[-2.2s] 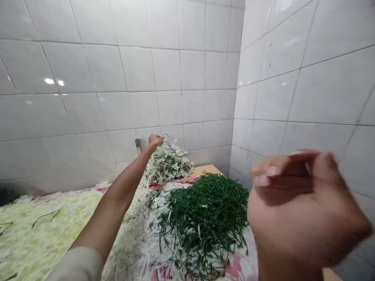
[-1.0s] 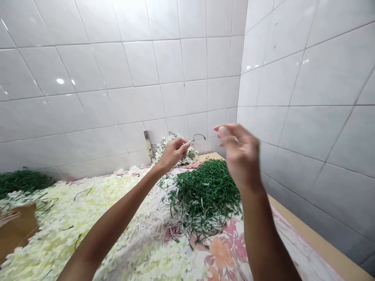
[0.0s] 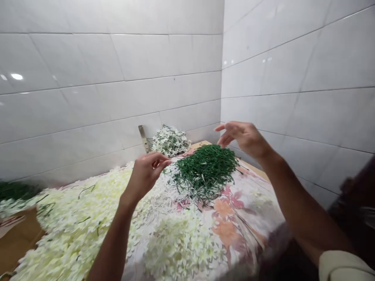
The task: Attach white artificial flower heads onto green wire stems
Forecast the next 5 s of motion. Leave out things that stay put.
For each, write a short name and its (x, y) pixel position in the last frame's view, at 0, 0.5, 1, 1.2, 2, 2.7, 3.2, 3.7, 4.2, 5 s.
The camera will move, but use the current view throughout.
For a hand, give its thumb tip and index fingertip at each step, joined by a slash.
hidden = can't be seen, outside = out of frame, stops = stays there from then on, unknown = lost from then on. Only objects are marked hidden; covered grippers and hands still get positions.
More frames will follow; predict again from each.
green wire stem: (170, 161) (179, 175) (178, 175) (178, 173) (209, 178) (206, 178) (207, 180) (205, 183) (188, 174) (169, 160)
white artificial flower head: hidden hidden (255, 187) (252, 183) (214, 174) (212, 177) (212, 179) (209, 181) (209, 178) (187, 172)
left hand: (171, 160)/(169, 162) (178, 176)/(174, 179) (177, 175)/(173, 177) (177, 175)/(174, 177) (213, 179)/(213, 181) (208, 178)/(208, 178) (211, 181)/(211, 182) (207, 183)/(208, 187) (185, 173)/(182, 175) (170, 161)/(170, 156)
right hand: (222, 127)/(213, 136) (259, 189)/(254, 186) (255, 194)/(253, 191) (249, 185)/(253, 187) (217, 171)/(218, 172) (215, 181)/(213, 182) (214, 179)/(213, 183) (210, 183)/(207, 189) (208, 175)/(209, 183) (185, 166)/(184, 178)

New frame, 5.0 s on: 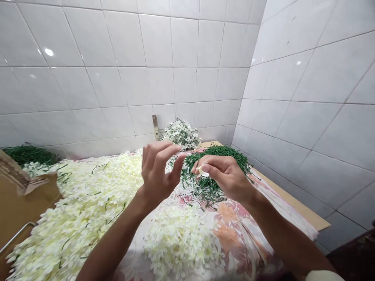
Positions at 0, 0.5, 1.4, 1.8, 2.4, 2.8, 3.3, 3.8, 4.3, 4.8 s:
green wire stem: (185, 155) (184, 148) (164, 123) (173, 149) (159, 162) (159, 162) (173, 141) (167, 136) (182, 138) (174, 127)
white artificial flower head: (203, 171) (192, 167) (183, 154) (179, 157) (180, 152) (181, 153) (179, 150) (175, 149) stops
left hand: (186, 156)/(188, 151) (190, 156)/(195, 157) (169, 144)/(163, 146) (171, 147)/(162, 147) (172, 145)/(174, 149) (173, 146)/(174, 154) (173, 142)/(171, 150) (171, 142)/(168, 150) stops
right hand: (201, 164)/(198, 176) (189, 163)/(188, 174) (183, 151)/(181, 160) (178, 154)/(176, 163) (180, 150)/(178, 158) (180, 151)/(178, 159) (177, 145)/(174, 157) (174, 147)/(173, 157) (171, 150)/(169, 158) (171, 153)/(167, 149)

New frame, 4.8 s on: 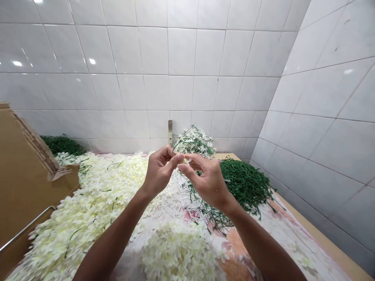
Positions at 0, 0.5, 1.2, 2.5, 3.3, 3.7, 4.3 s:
green wire stem: (187, 138) (192, 130) (196, 135) hidden hidden hidden hidden
green wire stem: hidden hidden hidden hidden hidden (244, 239) (256, 224)
white artificial flower head: hidden hidden hidden hidden (308, 256) (313, 244) (271, 229)
left hand: (185, 156)/(176, 163) (183, 155)/(180, 161) (190, 161)/(178, 169) (205, 181)/(197, 180) (231, 230)/(230, 228) (242, 240)/(238, 244) (260, 228)/(257, 229)
right hand: (181, 165)/(178, 160) (185, 162)/(180, 174) (189, 168)/(189, 183) (287, 188)/(280, 199) (301, 246)/(304, 251) (311, 242)/(309, 242) (277, 234)/(275, 233)

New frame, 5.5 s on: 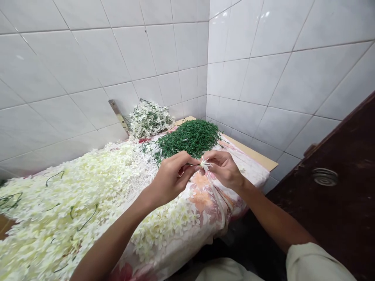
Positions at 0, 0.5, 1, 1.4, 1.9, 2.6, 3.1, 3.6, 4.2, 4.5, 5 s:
green wire stem: (194, 165) (182, 160) (162, 155) (154, 154) (160, 158) (147, 153) (110, 151) (116, 146) (119, 145) (118, 145) (113, 142)
white artificial flower head: (205, 165) (192, 161) (169, 157) (168, 153) (170, 157) (161, 154) (117, 149) (126, 146) (124, 146) (123, 143) (119, 140)
left hand: (198, 166)/(199, 169) (181, 162)/(185, 163) (164, 157)/(166, 159) (154, 154)/(156, 153) (163, 159)/(166, 159) (144, 153)/(149, 151) (110, 152)/(112, 150) (114, 148)/(118, 148) (120, 146)/(121, 147) (120, 146)/(120, 147) (111, 144)/(116, 141)
right hand: (205, 166)/(203, 164) (197, 164)/(185, 152) (175, 156)/(174, 163) (171, 155)/(170, 161) (169, 160)/(170, 169) (160, 154)/(161, 168) (120, 145)/(128, 166) (126, 144)/(134, 162) (123, 142)/(133, 161) (124, 142)/(135, 158) (121, 142)/(127, 155)

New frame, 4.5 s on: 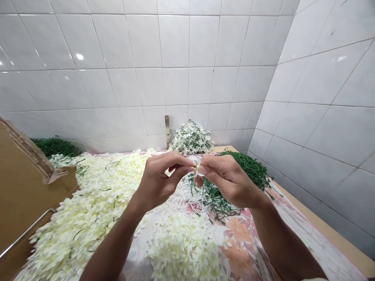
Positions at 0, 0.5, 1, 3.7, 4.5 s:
left hand: (193, 169)/(195, 170) (188, 165)/(195, 165) (189, 166)/(192, 168) (208, 144)/(206, 146) (207, 187)/(210, 188)

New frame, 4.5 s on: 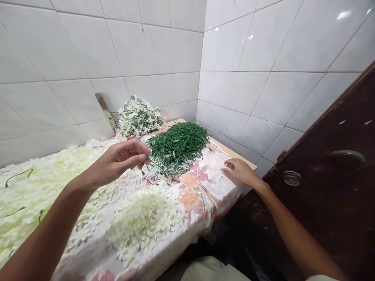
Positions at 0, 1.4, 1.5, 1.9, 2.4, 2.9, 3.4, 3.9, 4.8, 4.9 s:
green wire stem: (145, 163) (143, 159) (138, 157) (108, 143) (100, 142) (102, 141) (111, 146) (113, 144) (113, 139) (113, 140)
white artificial flower head: hidden (155, 157) (151, 155) (140, 141) (121, 141) (118, 143) (121, 144) (119, 143) (123, 140) (123, 140)
left hand: (145, 157)/(149, 156) (149, 158)/(152, 159) (143, 156)/(148, 156) (105, 145)/(110, 144) (93, 142)/(99, 143) (99, 140)/(102, 143) (113, 146)/(116, 146) (115, 144)/(116, 146) (119, 139)/(119, 144) (118, 138)/(117, 144)
right hand: (223, 168)/(223, 166) (150, 162)/(152, 165) (146, 157)/(153, 169) (139, 141)/(143, 157) (120, 137)/(127, 157) (117, 141)/(125, 159) (118, 144)/(129, 159) (119, 142)/(133, 154) (118, 148)/(113, 141) (118, 149)/(116, 142)

